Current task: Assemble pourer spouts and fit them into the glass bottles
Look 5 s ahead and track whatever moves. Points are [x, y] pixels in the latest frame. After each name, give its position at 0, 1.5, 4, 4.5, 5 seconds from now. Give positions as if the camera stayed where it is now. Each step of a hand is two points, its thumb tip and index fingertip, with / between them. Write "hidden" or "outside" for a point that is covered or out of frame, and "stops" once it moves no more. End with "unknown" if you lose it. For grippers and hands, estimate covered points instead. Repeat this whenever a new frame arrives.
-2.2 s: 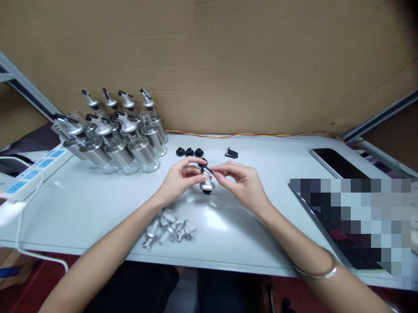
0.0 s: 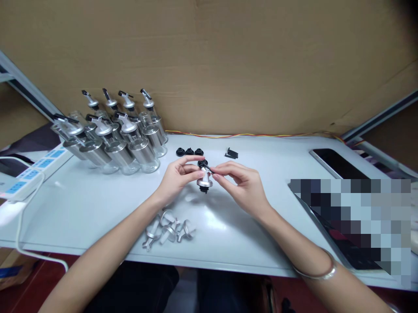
silver pourer spout with black lever and stopper: [204, 179] [203, 180] [239, 151] stops
glass bottle with steel sleeve: [74, 146] [74, 146] [149, 155] [206, 190] [213, 191]
left hand: [206, 174]/[204, 160] [203, 172]/[201, 172] [150, 137]/[134, 119] [214, 180]/[218, 170] [220, 188]/[227, 155]
right hand: [214, 176]/[209, 175] [206, 187]/[200, 170] [234, 162]/[227, 156] [233, 166]/[231, 148] [223, 192]/[250, 142]

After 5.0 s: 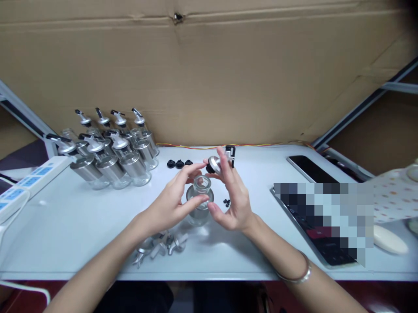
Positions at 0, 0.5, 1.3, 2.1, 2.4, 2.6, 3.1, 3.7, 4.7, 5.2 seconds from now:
silver pourer spout with black lever and stopper: [217, 163] [210, 175] [210, 173] [211, 174] [209, 177] [210, 178] [209, 179] [210, 179] [118, 127] outside
glass bottle with steel sleeve: [200, 200] [199, 203] [200, 204] [202, 199] [203, 198] [203, 199] [203, 200] [203, 202] [142, 165] [4, 159]
left hand: [205, 197]/[209, 167] [208, 198]/[208, 163] [204, 197]/[204, 176] [207, 217]/[206, 173] [210, 220]/[205, 175] [210, 220]/[206, 179] [209, 220]/[202, 182] [207, 219]/[208, 178] [155, 179]/[128, 127] [39, 156]/outside
right hand: [208, 201]/[223, 157] [206, 206]/[209, 172] [206, 198]/[206, 177] [200, 202]/[209, 178] [203, 197]/[205, 183] [205, 197]/[204, 186] [206, 196]/[204, 191] [200, 197]/[211, 182] [223, 188]/[230, 169] [221, 186]/[227, 170]

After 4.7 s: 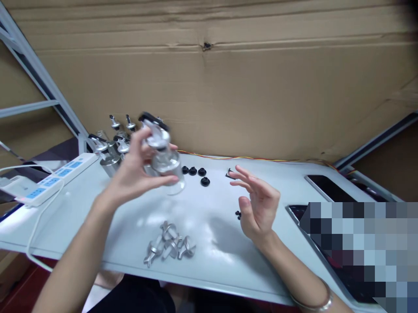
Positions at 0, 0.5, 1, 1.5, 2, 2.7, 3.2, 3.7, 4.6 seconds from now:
silver pourer spout with black lever and stopper: [155, 133] [16, 114] [79, 143] [81, 141] hidden hidden [74, 144] stops
glass bottle with steel sleeve: [167, 167] [55, 151] [95, 163] [95, 165] stops
glass bottle with steel sleeve: hidden hidden hidden hidden hidden hidden [79, 85] [130, 175] [133, 170]
glass bottle with steel sleeve: hidden hidden hidden hidden hidden [162, 159] [151, 176] [150, 179] [152, 174]
left hand: [177, 181]/[162, 134] [79, 151]/[22, 119] [103, 158]/[77, 141] [92, 155]/[71, 135] [111, 130]/[112, 122] [139, 144]/[145, 140] outside/[13, 5] [128, 153]/[129, 149] unknown
right hand: [240, 197]/[249, 180] [238, 195]/[247, 180] [234, 193]/[237, 179] [232, 193]/[234, 180] [185, 170]/[178, 158] [159, 147]/[157, 144] [154, 157]/[149, 147] [147, 165]/[144, 159] [122, 134]/[115, 134]

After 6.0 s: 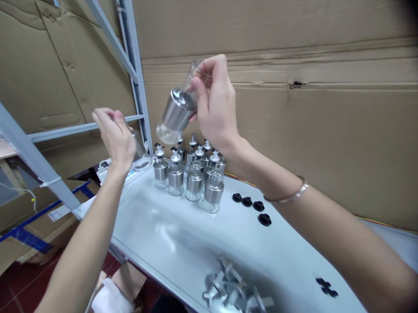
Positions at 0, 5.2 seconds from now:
glass bottle with steel sleeve: [178, 111] [179, 178]
right hand: [192, 83]/[187, 83] outside

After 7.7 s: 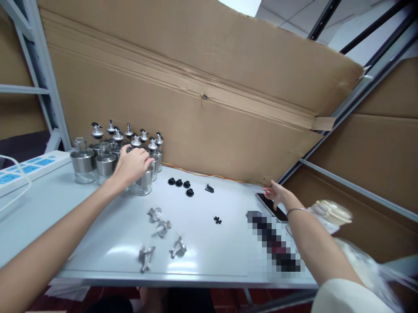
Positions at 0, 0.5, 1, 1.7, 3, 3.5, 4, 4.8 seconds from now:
bare silver spout body: [178, 248] [178, 248] [178, 248] [178, 248] [196, 242] [219, 251] [210, 240] [210, 244]
left hand: [152, 159]/[148, 165] [152, 158]/[148, 164] [151, 159]/[149, 161] [149, 160]/[148, 158] [188, 260]/[189, 238] [175, 235]/[182, 230] [174, 233]/[182, 227] [210, 257]/[215, 248]
right hand: [267, 181]/[261, 188] [273, 179]/[269, 187] [264, 198]/[267, 200] unknown

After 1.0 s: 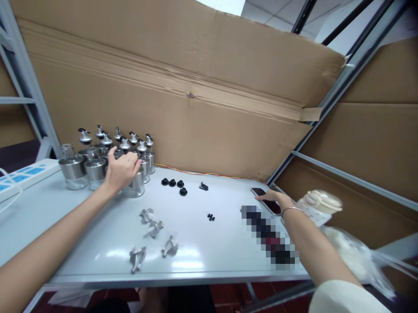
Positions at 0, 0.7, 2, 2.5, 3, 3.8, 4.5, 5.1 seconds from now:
bare silver spout body: [170, 247] [170, 247] [186, 239] [209, 247] [200, 236] [199, 239] [198, 233] [191, 230]
left hand: [139, 160]/[138, 162] [137, 161]/[137, 160] [178, 257]/[179, 236] [164, 234]/[172, 228] [164, 232]/[172, 226] [199, 253]/[204, 244] [194, 245]/[202, 234] [192, 241]/[192, 235]

